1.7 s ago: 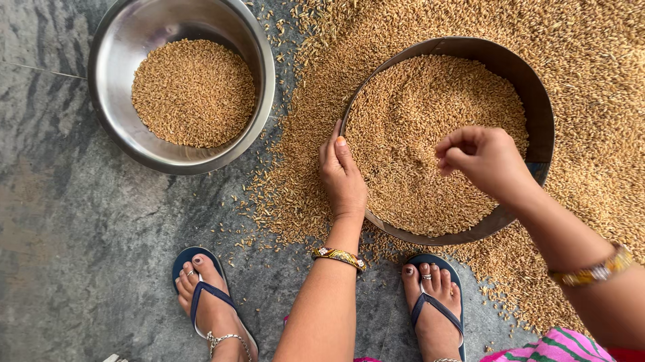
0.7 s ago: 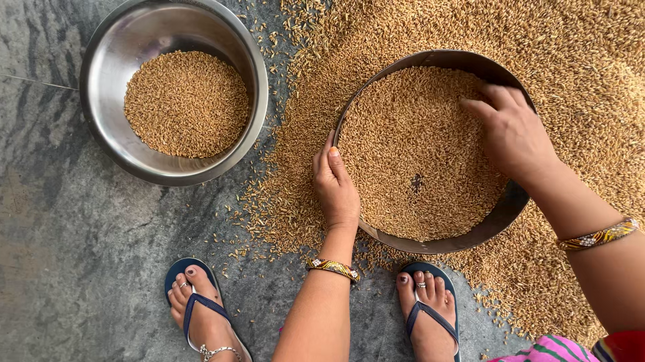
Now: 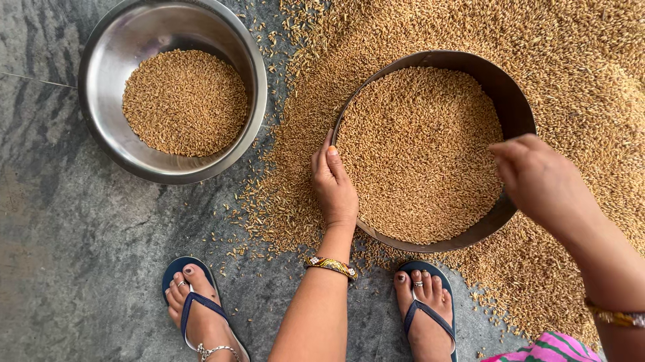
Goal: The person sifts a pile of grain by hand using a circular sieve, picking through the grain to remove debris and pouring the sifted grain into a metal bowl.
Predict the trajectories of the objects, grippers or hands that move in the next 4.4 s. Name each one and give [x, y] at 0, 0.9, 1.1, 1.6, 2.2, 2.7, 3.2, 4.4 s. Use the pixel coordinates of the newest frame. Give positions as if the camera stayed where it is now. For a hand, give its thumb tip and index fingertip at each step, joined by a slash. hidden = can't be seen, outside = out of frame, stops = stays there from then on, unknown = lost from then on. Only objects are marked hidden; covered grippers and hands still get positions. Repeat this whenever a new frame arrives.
round metal sieve with grain: [433, 151] [437, 149] [438, 147] [491, 160] [413, 160] [453, 168] [462, 179] [414, 168]
left hand: [332, 149]/[333, 133] [338, 147]/[334, 132] [339, 147]/[334, 126] [375, 157]/[364, 135] [287, 149]/[312, 139] [336, 151]/[344, 143] [347, 154]/[354, 140] [289, 153]/[315, 141]
right hand: [498, 161]/[494, 147] [534, 172]/[521, 159] [515, 155]/[523, 158] [606, 150]/[575, 150] [543, 151]/[506, 147] [601, 156]/[555, 150] [589, 157]/[554, 154] [537, 156]/[503, 159]

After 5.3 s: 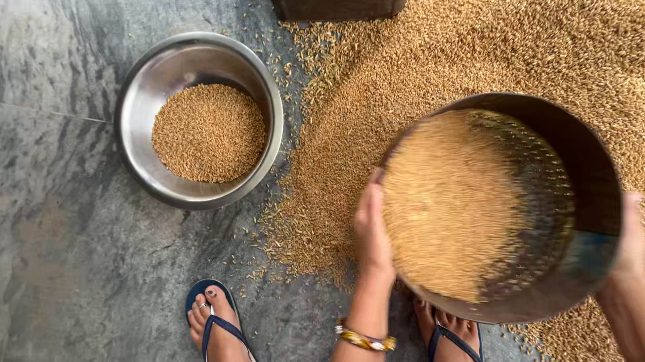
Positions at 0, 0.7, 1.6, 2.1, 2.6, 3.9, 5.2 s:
round metal sieve with grain: [499, 207] [500, 210] [476, 205] [426, 210] [402, 201] [446, 169] [446, 168]
left hand: [375, 188]/[379, 172] [378, 183]/[379, 169] [354, 183]/[367, 175] [314, 190]/[335, 184] [293, 185]/[321, 178] [363, 201]/[339, 177] [445, 188]/[445, 165]
right hand: [641, 193]/[601, 182] [608, 196]/[573, 182] [609, 197]/[570, 198] [553, 198]/[520, 196] [539, 183]/[501, 180] [545, 114]/[536, 106] [453, 193]/[450, 173]

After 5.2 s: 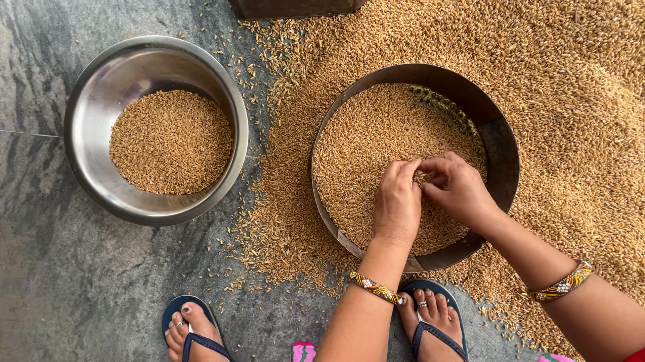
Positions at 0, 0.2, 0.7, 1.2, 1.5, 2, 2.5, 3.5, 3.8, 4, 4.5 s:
left hand: [417, 184]/[416, 160] [424, 184]/[423, 160] [341, 170]/[332, 146] [310, 157]/[302, 137] [305, 153]/[305, 141] [304, 155]/[305, 144] [306, 153]/[307, 140] [305, 153]/[305, 140] [304, 151]/[304, 139] [304, 148]/[306, 139] [307, 153]/[308, 141]
right hand: [426, 188]/[422, 167] [429, 184]/[425, 169] [438, 178]/[425, 188] [346, 306]/[338, 299] [359, 209]/[358, 203] [333, 199]/[338, 194] [383, 196]/[377, 199] [419, 257]/[402, 249] [402, 161]/[367, 154] [451, 158]/[418, 130] [467, 235]/[445, 222]

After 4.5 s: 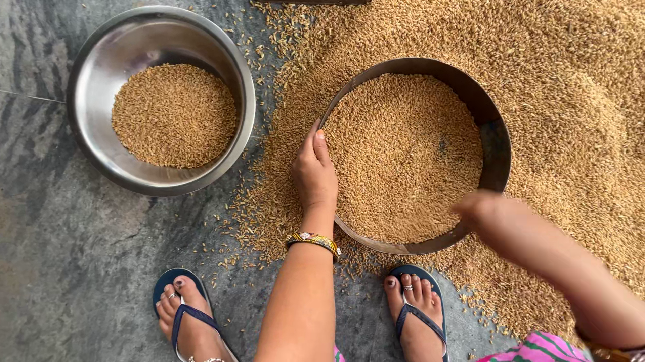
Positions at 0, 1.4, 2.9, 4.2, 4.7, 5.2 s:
right hand: [468, 226]/[448, 213] [455, 226]/[453, 215] [409, 206]/[413, 200] [337, 316]/[324, 297] [370, 238]/[351, 223] [423, 158]/[424, 153]

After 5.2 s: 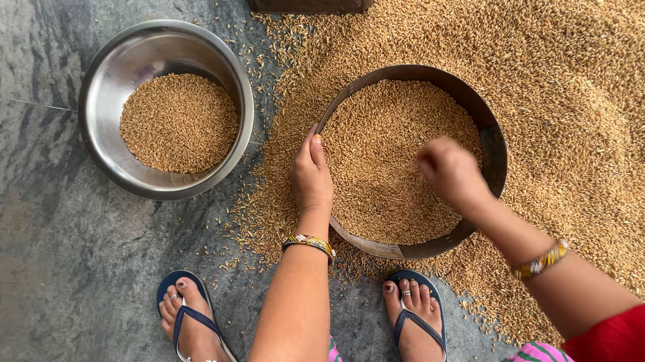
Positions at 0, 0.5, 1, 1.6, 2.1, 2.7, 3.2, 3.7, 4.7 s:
right hand: [419, 164]/[420, 159] [421, 145]/[419, 133] [421, 143]/[418, 137] [445, 135]/[425, 136] [434, 197]/[433, 204] [427, 134]/[426, 128] [415, 141]/[411, 134] [413, 143]/[409, 135] [357, 267]/[350, 260]

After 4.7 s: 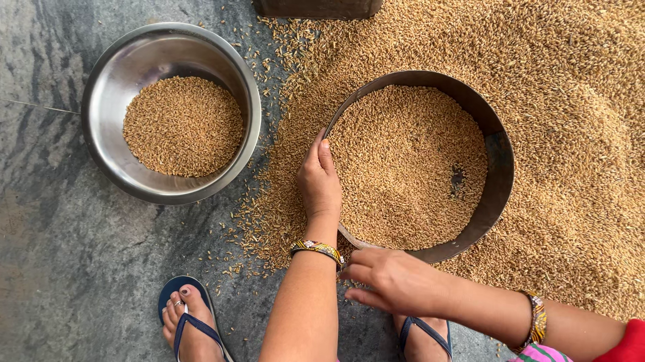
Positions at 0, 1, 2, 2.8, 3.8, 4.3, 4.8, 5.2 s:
right hand: [363, 274]/[356, 266] [399, 294]/[391, 273] [434, 254]/[416, 239] [445, 248]/[422, 233] [468, 182]/[453, 163] [392, 178]/[372, 165] [411, 104]/[401, 91] [397, 247]/[373, 231]

